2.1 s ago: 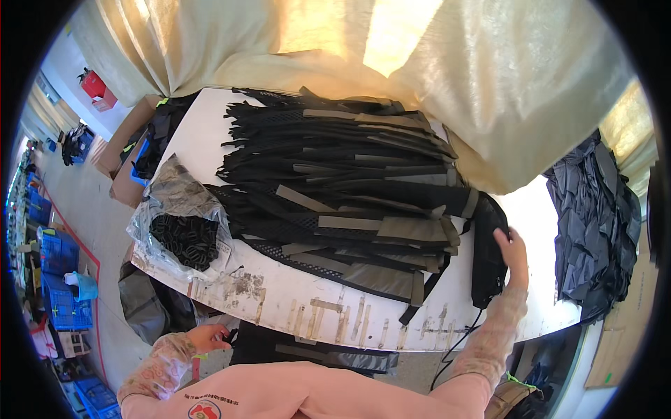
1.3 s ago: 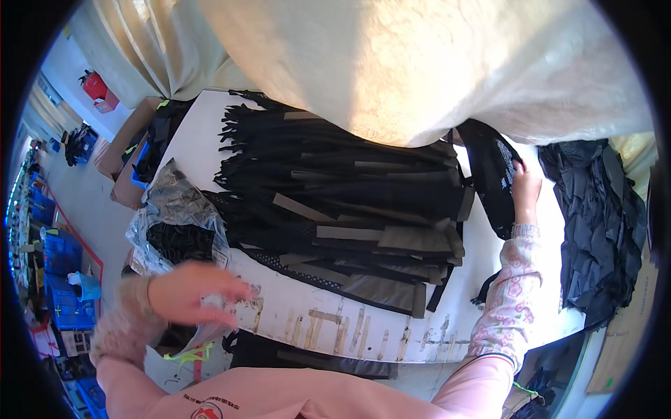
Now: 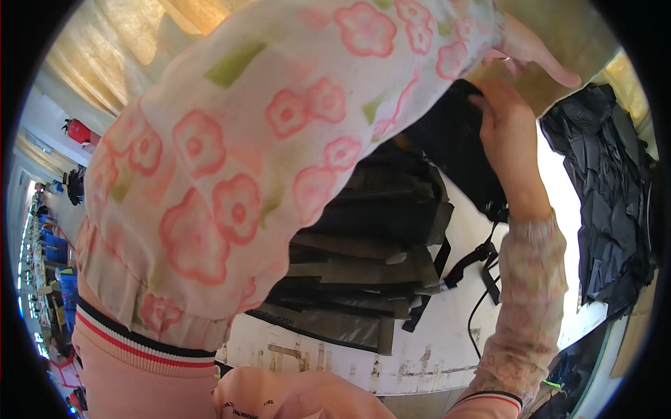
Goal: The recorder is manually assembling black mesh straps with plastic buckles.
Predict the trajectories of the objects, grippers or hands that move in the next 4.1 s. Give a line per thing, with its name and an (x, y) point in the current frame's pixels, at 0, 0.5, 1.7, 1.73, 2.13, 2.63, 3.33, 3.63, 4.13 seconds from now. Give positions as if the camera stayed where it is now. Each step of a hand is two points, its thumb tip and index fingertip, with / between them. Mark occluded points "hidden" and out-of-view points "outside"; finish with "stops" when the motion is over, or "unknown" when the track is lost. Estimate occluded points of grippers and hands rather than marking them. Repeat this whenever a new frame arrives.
black pouch with strap and cable: (461, 147) (485, 130) (458, 173) stops
cream curtain: (545, 47) (43, 285) stops
black mesh strap: (320, 326) (320, 326) (284, 300) (284, 300) (305, 358) (303, 376) (309, 359) (314, 362) (305, 379)
black plastic buckle: hidden hidden hidden hidden hidden hidden hidden (185, 284) (183, 314)
left hand: (562, 117)/(536, 58) (353, 204)/(373, 158) (275, 398)/(283, 385) (275, 398)/(284, 385) (233, 333)/(245, 329) (215, 345)/(213, 339) (185, 292)/(185, 286) (180, 291)/(184, 285) (180, 319)/(179, 315)
right hand: (488, 101)/(481, 89) (508, 119)/(509, 113) (312, 320)/(306, 312) (315, 320)/(308, 313) (349, 373)/(338, 369) (232, 354)/(223, 337) (234, 340)/(229, 333) (233, 342)/(230, 336) (226, 341)/(225, 338)

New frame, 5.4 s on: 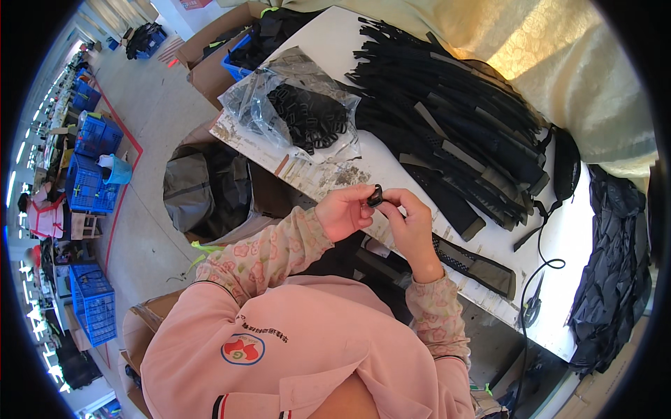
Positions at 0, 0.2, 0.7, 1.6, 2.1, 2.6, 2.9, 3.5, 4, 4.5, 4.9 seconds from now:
black mesh strap: (449, 252) (449, 252) (444, 247) (447, 249) (376, 259) (384, 272) (384, 272) hidden hidden hidden hidden
black mesh strap: (435, 189) (435, 189) (435, 189) (435, 189) (428, 179) (426, 230) (452, 244) (444, 246) (453, 262) stops
black plastic buckle: (375, 196) (373, 201) (379, 200) (379, 222) (306, 206) hidden hidden hidden hidden hidden hidden
black plastic buckle: hidden hidden hidden hidden hidden hidden hidden (319, 137) (381, 193) stops
left hand: (370, 189)/(372, 192) (370, 189)/(371, 194) (376, 191)/(372, 192) (368, 236)/(371, 226) (316, 217)/(309, 202) (379, 171)/(388, 173) (379, 190)/(384, 187) (318, 144)/(316, 133) (375, 195)/(381, 184) (370, 194)/(379, 183) (374, 199)/(382, 190)
right hand: (383, 207)/(383, 200) (385, 206)/(383, 198) (378, 213)/(389, 205) (386, 207)/(386, 207) (439, 207)/(440, 196) (475, 280)/(473, 270) (403, 212)/(407, 192) (378, 206)/(376, 200) (391, 201)/(384, 203) stops

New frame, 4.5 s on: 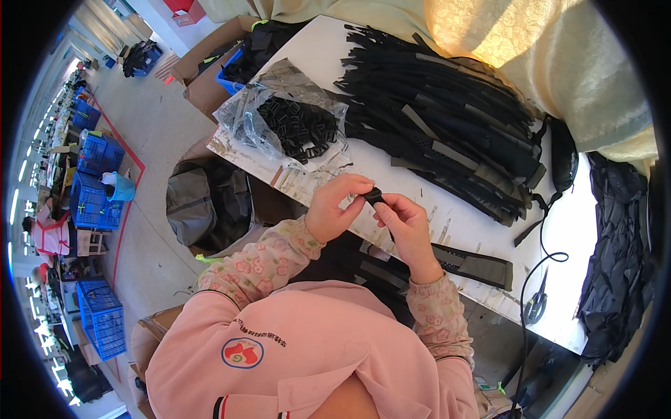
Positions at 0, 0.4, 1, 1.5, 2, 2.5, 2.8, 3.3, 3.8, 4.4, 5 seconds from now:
black mesh strap: (446, 259) (445, 259) (448, 258) (449, 259) (443, 249) (444, 241) (445, 243) (386, 266) (389, 278) hidden hidden
black mesh strap: hidden hidden hidden hidden hidden hidden hidden (441, 174) (427, 206) (440, 242) (442, 241)
black plastic buckle: (372, 196) (376, 198) (380, 198) (381, 199) (378, 201) (386, 211) (383, 217) (317, 230) hidden hidden hidden
left hand: (362, 199)/(369, 188) (366, 204)/(372, 194) (371, 207)/(374, 196) (367, 202)/(374, 197) (377, 194)/(378, 196) (380, 210)/(381, 205) (380, 229)/(382, 218) (317, 241)/(317, 232) (395, 186)/(407, 189) (378, 205)/(377, 201) (324, 152)/(322, 140)
right hand: (381, 207)/(376, 202) (385, 207)/(379, 204) (384, 207)/(380, 204) (385, 208)/(385, 202) (380, 221)/(381, 214) (384, 218)/(398, 211) (392, 213)/(396, 206) (454, 171)/(460, 164) (451, 229)/(452, 221) (378, 207)/(382, 192) (368, 209)/(367, 199)

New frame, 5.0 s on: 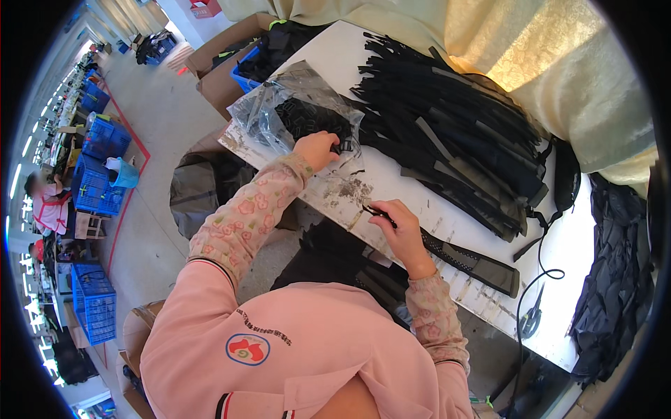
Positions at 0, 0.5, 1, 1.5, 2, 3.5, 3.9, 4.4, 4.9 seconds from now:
black mesh strap: (446, 252) (450, 257) (455, 262) (454, 261) (448, 251) (373, 275) (386, 280) stops
black mesh strap: hidden hidden hidden hidden hidden (454, 188) (434, 203) (441, 227) (440, 210)
black mesh strap: hidden hidden hidden hidden hidden (452, 164) (440, 182) (447, 201) (461, 218)
black plastic buckle: (338, 148) (365, 177) (383, 210) (386, 211) (389, 210) (297, 225) hidden hidden hidden
left hand: (335, 157)/(335, 145) (358, 168)/(362, 171) (380, 196)/(385, 206) (382, 199)/(382, 203) (388, 202)/(388, 202) (309, 240)/(305, 225) (414, 195)/(422, 208) (433, 182)/(435, 194) (369, 156)/(370, 156)
right hand: (377, 216)/(376, 206) (393, 209)/(389, 202) (394, 221)/(388, 219) (393, 222)/(393, 215) (391, 226)/(396, 217) (466, 181)/(469, 174) (454, 217)/(456, 210) (455, 247)/(455, 242) (481, 252)/(480, 243)

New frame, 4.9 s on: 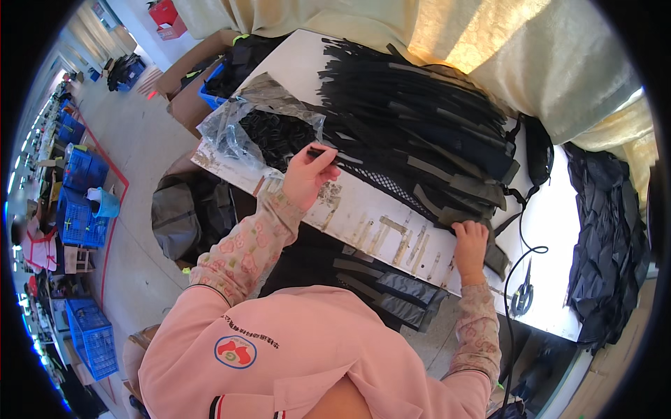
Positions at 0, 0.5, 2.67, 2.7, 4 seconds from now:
black mesh strap: (409, 199) (423, 228) (428, 233) (428, 233) (438, 231)
black mesh strap: (432, 204) (433, 218) stops
black plastic buckle: hidden (335, 201) (348, 204) (348, 204) (359, 217)
left hand: (331, 156)/(332, 155) (326, 189)/(325, 188) (344, 192)/(347, 201) (345, 192)/(347, 200) (360, 230)/(363, 218)
right hand: (459, 235)/(456, 226) (343, 216)/(340, 194) (360, 214)/(357, 207) (359, 215)/(356, 207) (371, 207)/(371, 205)

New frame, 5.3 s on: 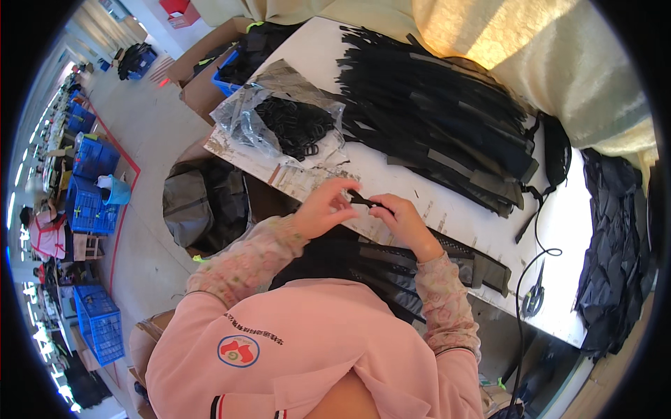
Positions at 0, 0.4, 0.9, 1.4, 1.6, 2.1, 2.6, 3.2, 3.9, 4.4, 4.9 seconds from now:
black mesh strap: (449, 247) (436, 244) (441, 245) (454, 252) (456, 251) (456, 251) (452, 247) (446, 236) (451, 241) (454, 246) (390, 261)
black plastic buckle: hidden hidden (314, 133) (372, 192) (376, 193) (381, 192) (378, 194) (386, 203) (387, 203) (383, 212) (312, 238)
left hand: (355, 215)/(354, 185) (324, 150)/(321, 141) (318, 140)/(315, 131) (371, 190)/(372, 181) (372, 196)/(375, 185) (370, 199)/(375, 189) (370, 191)/(372, 192) (378, 202)/(378, 198) (380, 219)/(384, 202) (376, 221)/(383, 213) (315, 241)/(312, 235)
right hand: (374, 215)/(373, 204) (368, 209)/(367, 199) (370, 207)/(368, 201) (380, 200)/(374, 201) (385, 199)/(377, 201) (388, 198)/(383, 194) (381, 211)/(380, 204) (383, 212)/(396, 204) (399, 208)/(396, 196) (396, 211)/(390, 204) (446, 180)/(450, 168)

